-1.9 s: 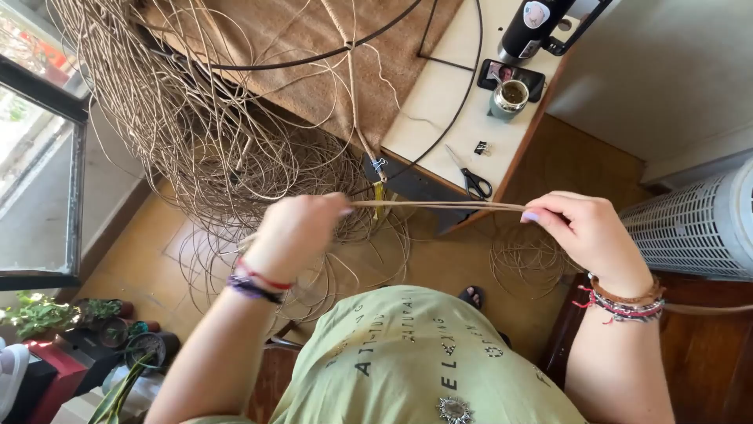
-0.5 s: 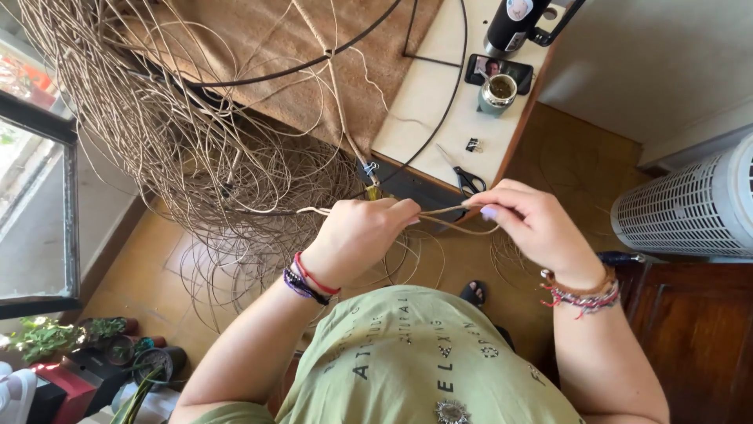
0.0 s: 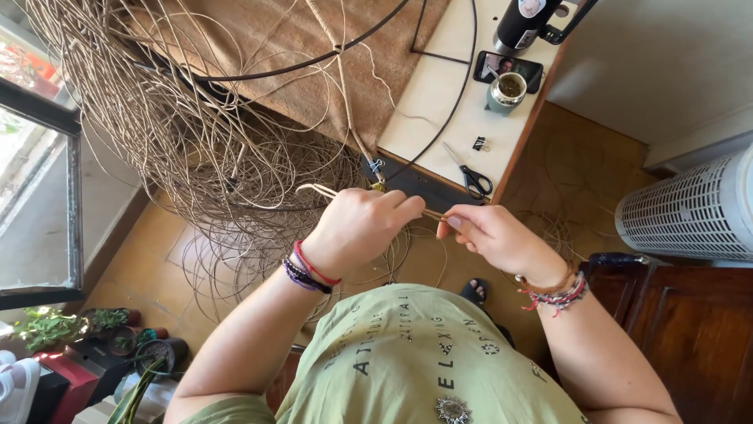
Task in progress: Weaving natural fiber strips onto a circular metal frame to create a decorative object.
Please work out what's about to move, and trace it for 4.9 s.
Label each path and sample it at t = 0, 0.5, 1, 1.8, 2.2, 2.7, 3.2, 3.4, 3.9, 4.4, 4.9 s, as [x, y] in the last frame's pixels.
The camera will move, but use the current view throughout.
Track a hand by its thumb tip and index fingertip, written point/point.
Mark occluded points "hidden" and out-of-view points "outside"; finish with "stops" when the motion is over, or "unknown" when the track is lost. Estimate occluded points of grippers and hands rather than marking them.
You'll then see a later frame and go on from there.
tan fiber strand: [432, 214] [444, 206] [432, 165] outside outside outside outside outside outside outside outside
left hand: [404, 205]/[413, 207] [425, 200]/[420, 204] [414, 167]/[399, 176] outside outside outside outside outside outside outside outside
right hand: [452, 220]/[442, 232] [463, 212]/[462, 223] [457, 173]/[442, 176] outside outside outside outside outside outside outside outside

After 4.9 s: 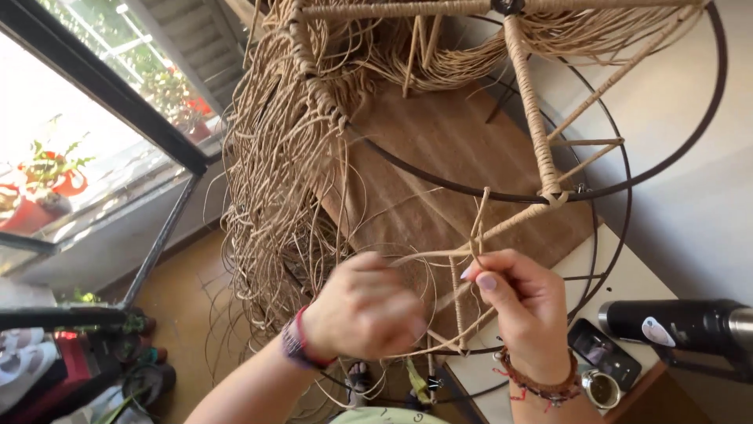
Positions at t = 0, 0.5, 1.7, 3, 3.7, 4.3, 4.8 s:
tan fiber strand: [474, 241] [453, 227] [457, 230] [436, 259] [450, 243] [437, 251] [441, 249]
left hand: [418, 315]/[408, 322] [428, 259]/[426, 209] [440, 247]/[434, 246] [378, 318]/[362, 316] [434, 266]/[421, 282] [366, 335]/[336, 337] [349, 325]/[343, 324]
right hand: [482, 275]/[473, 268] [454, 256]/[441, 257] [462, 264]/[445, 261] [455, 267]/[436, 271] stops

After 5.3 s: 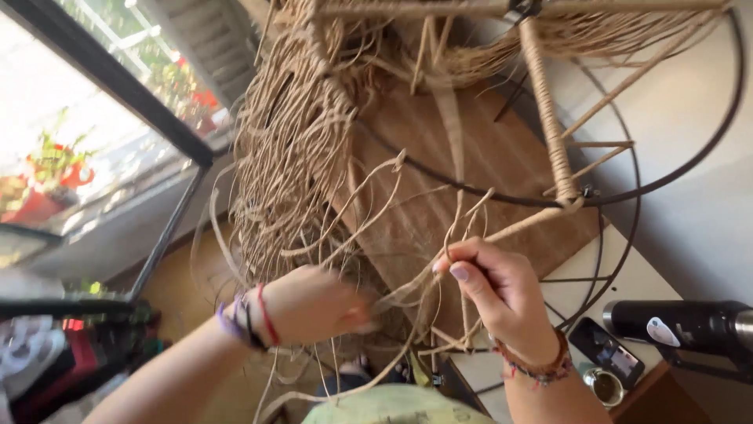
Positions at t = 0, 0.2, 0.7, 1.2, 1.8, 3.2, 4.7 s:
tan fiber strand: [440, 257] [441, 242] [426, 253] [428, 238] [447, 231] [427, 219] hidden
left hand: [371, 328]/[349, 324] [431, 261]/[411, 277] [382, 306]/[366, 294] [426, 299]/[434, 262] [411, 198]/[392, 246] [388, 233]/[394, 268] outside
right hand: [455, 266]/[438, 272] [449, 266]/[444, 273] [434, 273]/[427, 274] [433, 281]/[430, 278] [465, 262]/[459, 255] [407, 267]/[396, 265] outside/[510, 396]

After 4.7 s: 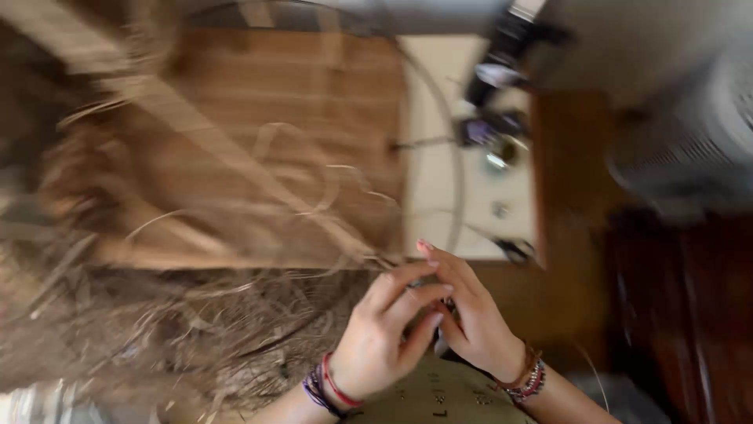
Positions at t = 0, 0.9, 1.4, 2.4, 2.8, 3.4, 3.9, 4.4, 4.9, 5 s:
tan fiber strand: hidden hidden hidden [529, 218] [638, 165] [725, 162] outside outside [709, 287] [684, 309]
left hand: [434, 309]/[447, 288] [626, 229]/[647, 224] [550, 242]/[552, 237] [521, 222]/[515, 222] [619, 197]/[619, 198] [638, 160]/[636, 158] [715, 168]/[734, 161] [744, 256]/[735, 212] [699, 310]/[690, 310] [673, 336]/[664, 331]
right hand: [438, 299]/[423, 252] [692, 314]/[714, 289] [610, 263]/[631, 241] [556, 251]/[563, 236] [642, 201]/[634, 195] outside outside outside [743, 289]/[691, 284] [729, 283]/[684, 279]

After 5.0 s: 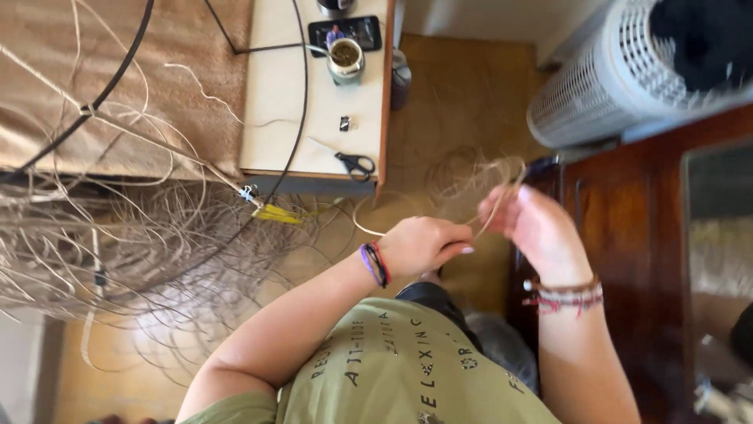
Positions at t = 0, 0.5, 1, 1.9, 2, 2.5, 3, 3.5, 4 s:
tan fiber strand: [485, 221] [489, 324] [439, 260] [374, 228] [378, 242] [366, 279] [377, 260] [369, 262] [382, 241]
left hand: [468, 248]/[468, 246] [449, 277]/[460, 255] [404, 257]/[419, 202] [285, 256]/[273, 254] [332, 258]/[326, 246] [357, 268]/[345, 262] [359, 268]/[348, 261] [355, 265]/[345, 257] [308, 260]/[301, 252]
right hand: [523, 191]/[492, 192] [551, 242]/[524, 253] [492, 280]/[472, 283] [477, 225]/[470, 234] [422, 237]/[415, 201] [386, 274]/[370, 245] [400, 263]/[393, 224] [387, 267]/[378, 259] [452, 242]/[445, 238]

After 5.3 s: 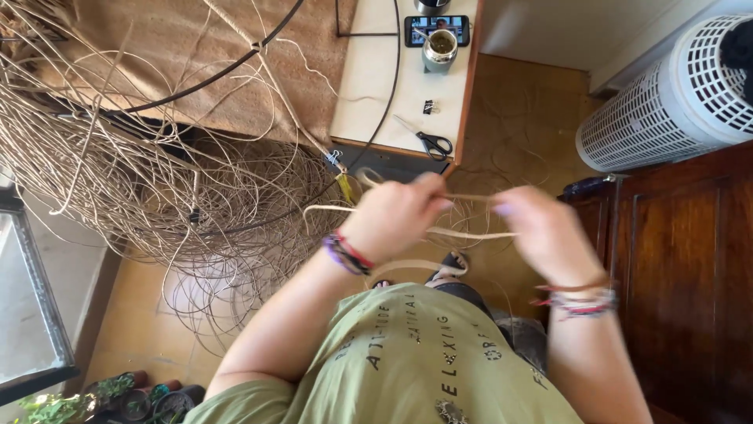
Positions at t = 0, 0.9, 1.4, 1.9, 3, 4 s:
tan fiber strand: [471, 198] [461, 216] [472, 191] [464, 197] [435, 188] [437, 204]
left hand: [445, 202]/[438, 197] [419, 202]/[409, 141] [376, 176]/[364, 176] [430, 214]/[421, 213] [347, 140]/[358, 120] [448, 208]/[476, 198]
right hand: [506, 210]/[496, 200] [510, 237]/[504, 260] [562, 203]/[572, 237] [504, 208]/[492, 201] [498, 211]/[484, 221] [453, 217]/[445, 238]

